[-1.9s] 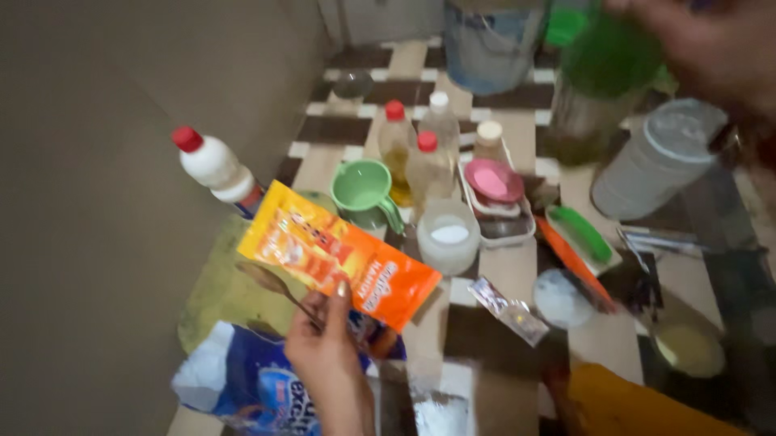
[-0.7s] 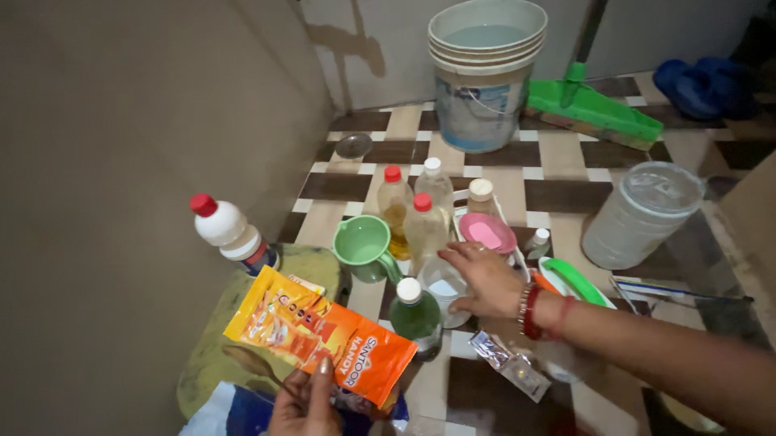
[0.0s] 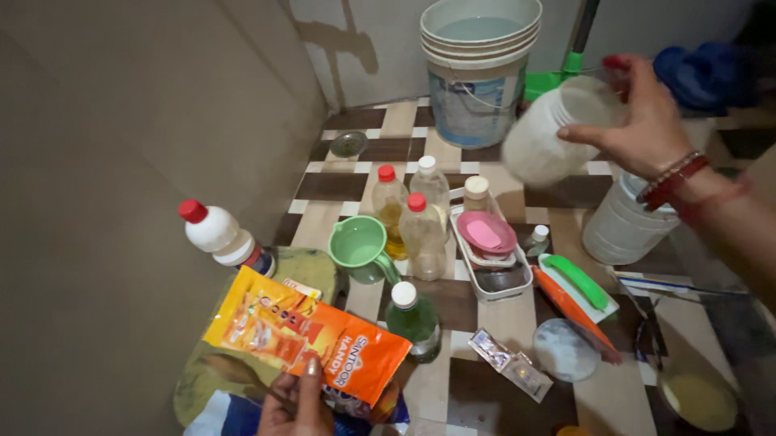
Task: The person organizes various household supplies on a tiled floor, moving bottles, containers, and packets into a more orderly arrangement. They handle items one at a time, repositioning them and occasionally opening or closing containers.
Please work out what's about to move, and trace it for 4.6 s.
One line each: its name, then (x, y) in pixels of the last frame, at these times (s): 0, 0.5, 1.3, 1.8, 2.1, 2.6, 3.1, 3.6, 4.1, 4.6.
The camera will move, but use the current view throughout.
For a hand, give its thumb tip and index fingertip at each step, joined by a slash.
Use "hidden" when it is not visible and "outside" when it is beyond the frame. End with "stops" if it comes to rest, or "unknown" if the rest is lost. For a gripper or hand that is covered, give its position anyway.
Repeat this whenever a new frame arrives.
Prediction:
orange Santoor handwash packet: (308, 335) (313, 339) (408, 331) (445, 380) (446, 381) (484, 390) (493, 391) (478, 391) (490, 388) (434, 395)
small open translucent jar: (558, 131) (536, 190) stops
metal spoon: (249, 380) (256, 379) (346, 337) (345, 362) hidden hidden hidden (439, 321) (433, 326) (373, 315)
left hand: (313, 365)/(312, 352) (314, 368)/(312, 357) (399, 356)/(392, 343) (379, 348)/(380, 345) (407, 355)/(409, 358) (436, 355)/(415, 348) (462, 373)/(449, 344) (451, 352)/(447, 345) (453, 354)/(452, 352) (400, 335)/(399, 337)
right hand: (564, 136)/(614, 58) (548, 193)/(560, 143) (416, 331)/(402, 312) (447, 378)/(444, 365) (451, 360)/(429, 335) (473, 349)/(459, 351) (482, 342)/(475, 345) (477, 356)/(471, 346) (484, 340)/(479, 338) (395, 311)/(402, 277)

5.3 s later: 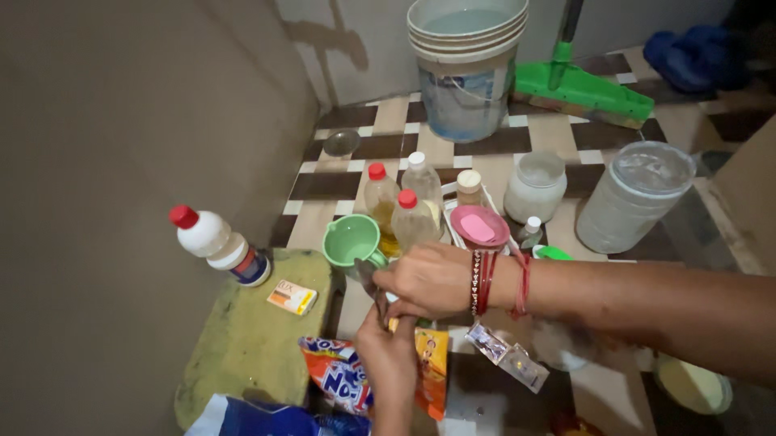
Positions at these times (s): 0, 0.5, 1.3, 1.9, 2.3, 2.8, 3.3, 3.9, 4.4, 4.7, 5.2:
orange Santoor handwash packet: (430, 369) (434, 356) (430, 359) (435, 356) (435, 357) (436, 357) (435, 357) (438, 363) (432, 353) (491, 349) (493, 317)
green plastic bottle: hidden hidden (414, 311) (430, 320) (430, 319) (430, 318) (421, 313) (410, 307) (414, 335) stops
white bottle cap: (392, 294) (391, 284) hidden hidden hidden hidden hidden hidden hidden hidden (524, 333)
metal spoon: (373, 288) (370, 284) (377, 295) (382, 288) (377, 297) (377, 293) (373, 294) (387, 301) (367, 297) (356, 293) (328, 285)
left hand: (413, 309)/(402, 296) (408, 304)/(406, 306) (419, 308)/(411, 296) (417, 312)/(408, 294) (415, 311)/(411, 298) (418, 310)/(411, 297) (418, 314)/(406, 298) (424, 317)/(397, 294) (403, 313)/(381, 319) (400, 315)/(396, 308) (399, 298)/(386, 284)
right hand: (395, 313)/(396, 282) (383, 311)/(409, 280) (415, 300)/(401, 292) (406, 308)/(411, 291) (405, 324)/(393, 291) (419, 315)/(394, 314) (407, 310)/(393, 297) (487, 326)/(482, 313) (445, 372)/(437, 321) (459, 288)/(455, 276) (419, 257)/(411, 239)

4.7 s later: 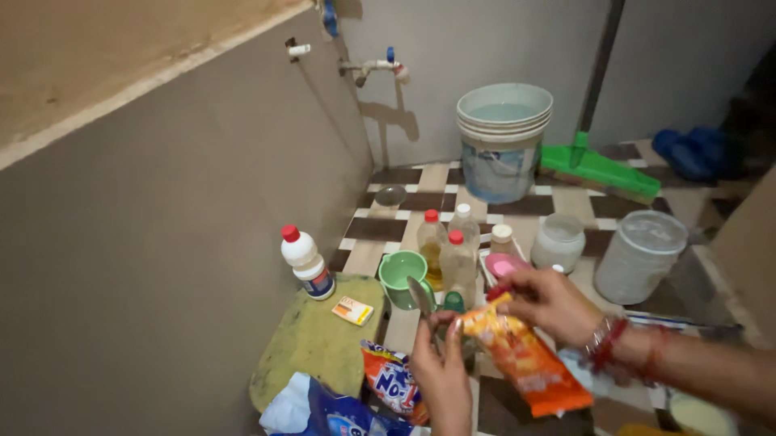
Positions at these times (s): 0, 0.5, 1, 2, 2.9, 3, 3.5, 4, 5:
orange Santoor handwash packet: (524, 357) (529, 322) (477, 303) (486, 256) (487, 261) (483, 264) (478, 264) (478, 275) (477, 266)
green plastic bottle: (453, 308) (453, 308) (453, 308) (453, 308) (453, 308) (453, 308) (453, 308) (453, 308) (481, 346)
metal spoon: (423, 305) (405, 295) (387, 285) (421, 270) (422, 279) (429, 278) (414, 287) (408, 323) hidden
left hand: (456, 324)/(452, 319) (463, 303)/(454, 293) (427, 299)/(421, 297) (448, 295)/(435, 288) (451, 297)/(435, 286) (449, 294)/(440, 291) (443, 297)/(433, 294) (430, 321)/(428, 317) (469, 322)/(447, 303)
right hand: (500, 310)/(496, 302) (477, 277)/(471, 265) (508, 238)/(513, 233) (479, 279)/(480, 268) (467, 296)/(472, 281) (466, 296)/(473, 280) (456, 302)/(464, 288) (453, 301)/(462, 288) (461, 303)/(473, 291)

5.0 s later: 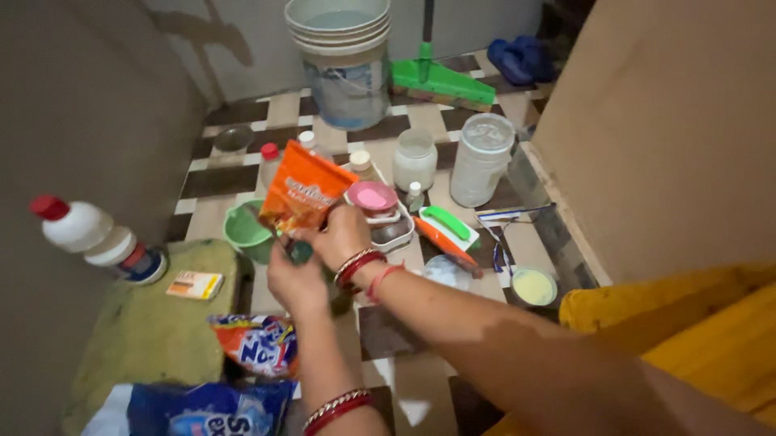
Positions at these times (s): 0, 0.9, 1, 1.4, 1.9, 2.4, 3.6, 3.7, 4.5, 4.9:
orange Santoor handwash packet: (304, 189) (278, 201) (274, 197) (276, 198) (271, 205) (242, 204) (333, 178) (399, 163) (525, 180) (505, 194)
green plastic bottle: (318, 272) (319, 284) (316, 280) (314, 283) hidden hidden (311, 279) (314, 277) (296, 278) (280, 267)
white bottle cap: (413, 270) (413, 270) (413, 270) (413, 270) (413, 270) (413, 270) (413, 270) (413, 270) (413, 270) (396, 273)
metal spoon: hidden (256, 235) (245, 226) (253, 235) (235, 228) (213, 229) (245, 237) (247, 238) (231, 237) (232, 250)
left hand: (316, 250)/(289, 236) (297, 245)/(278, 237) (295, 241)/(277, 234) (294, 245)/(275, 235) (290, 245)/(267, 234) (274, 236)/(260, 232) (287, 247)/(272, 239) (287, 245)/(273, 239) (276, 244)/(259, 239) (284, 254)/(255, 248)
right hand: (293, 233)/(307, 216) (283, 225)/(297, 220) (281, 222)/(291, 214) (281, 228)/(292, 216) (269, 227)/(270, 210) (256, 223)/(274, 223) (300, 211)/(308, 198) (370, 187)/(378, 182) (538, 187)/(551, 194) (401, 264)/(402, 257)

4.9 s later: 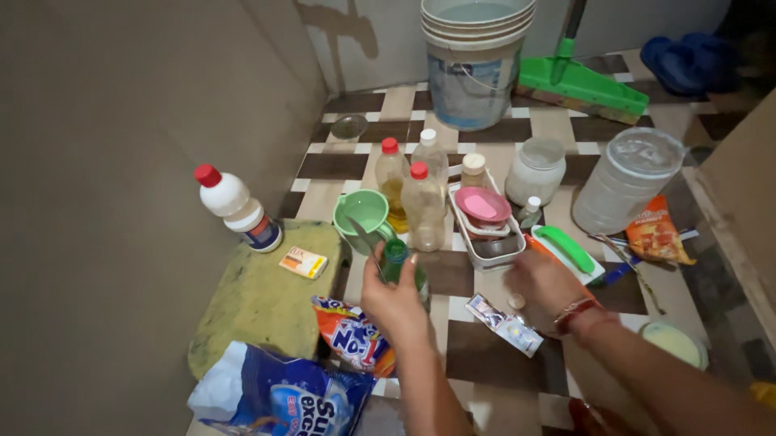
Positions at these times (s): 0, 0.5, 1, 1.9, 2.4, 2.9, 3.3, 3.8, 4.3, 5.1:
green plastic bottle: (404, 269) (401, 275) (402, 279) (400, 265) (410, 213) (346, 274) (357, 290) (375, 264) (401, 270) (398, 261)
white bottle cap: (515, 299) (456, 229) (393, 243) (379, 203) (478, 113) (375, 176) (367, 194) (392, 169) (386, 227) (381, 225)
metal spoon: (365, 242) (360, 251) (363, 251) (322, 272) (321, 304) (318, 328) (316, 342) (323, 326) (316, 299) (365, 226)
left hand: (414, 258)/(385, 245) (407, 274)/(376, 258) (401, 275)/(371, 259) (360, 289)/(343, 279) (346, 300)/(360, 284) (364, 311)/(374, 305) (366, 320)/(377, 315) (339, 327)/(353, 329) (359, 301)/(362, 307) (408, 253)/(379, 238)
right hand: (522, 290)/(524, 283) (456, 245)/(459, 225) (404, 257)/(397, 236) (377, 228)/(379, 202) (461, 137)/(483, 117) (376, 199)/(394, 174) (360, 215)/(374, 184) (380, 193)/(394, 168) (385, 244)/(392, 221) (383, 236)/(376, 217)

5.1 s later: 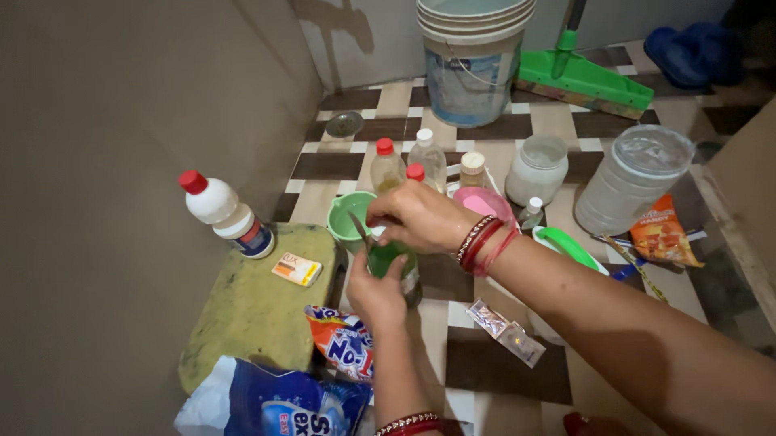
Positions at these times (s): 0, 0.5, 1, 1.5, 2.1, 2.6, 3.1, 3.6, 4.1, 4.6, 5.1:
orange Santoor handwash packet: (662, 233) (662, 233) (662, 233) (662, 233) (662, 233) (662, 233) (662, 233) (662, 233) (665, 231) (691, 227) (622, 130)
green plastic bottle: (395, 266) (395, 269) (394, 266) (397, 269) (398, 272) (397, 270) (404, 272) (393, 270) (411, 263) stops
white bottle cap: (377, 231) (380, 231) (382, 232) (383, 232) (383, 232) (384, 229) (389, 230) (384, 228) (392, 225) stops
metal spoon: (360, 230) (361, 233) (362, 235) (363, 235) (363, 238) (364, 237) (365, 238) (361, 237) (313, 250) (320, 249) (351, 238)
left hand: (405, 259)/(375, 242) (404, 261)/(367, 245) (403, 261)/(368, 244) (404, 263)/(371, 245) (403, 264)/(369, 247) (402, 262)/(368, 247) (403, 263)/(368, 248) (398, 265)/(364, 254) (359, 254)/(333, 250) (363, 252)/(344, 244) (378, 242)/(371, 235)
right hand: (379, 243)/(372, 223) (393, 236)/(367, 233) (393, 232)/(367, 226) (374, 233)/(381, 210) (383, 248)/(389, 214) (382, 248)/(388, 222) (392, 252)/(388, 226) (378, 244)/(383, 222) (694, 243)/(673, 244) (718, 243)/(708, 244) (638, 168)/(661, 165)

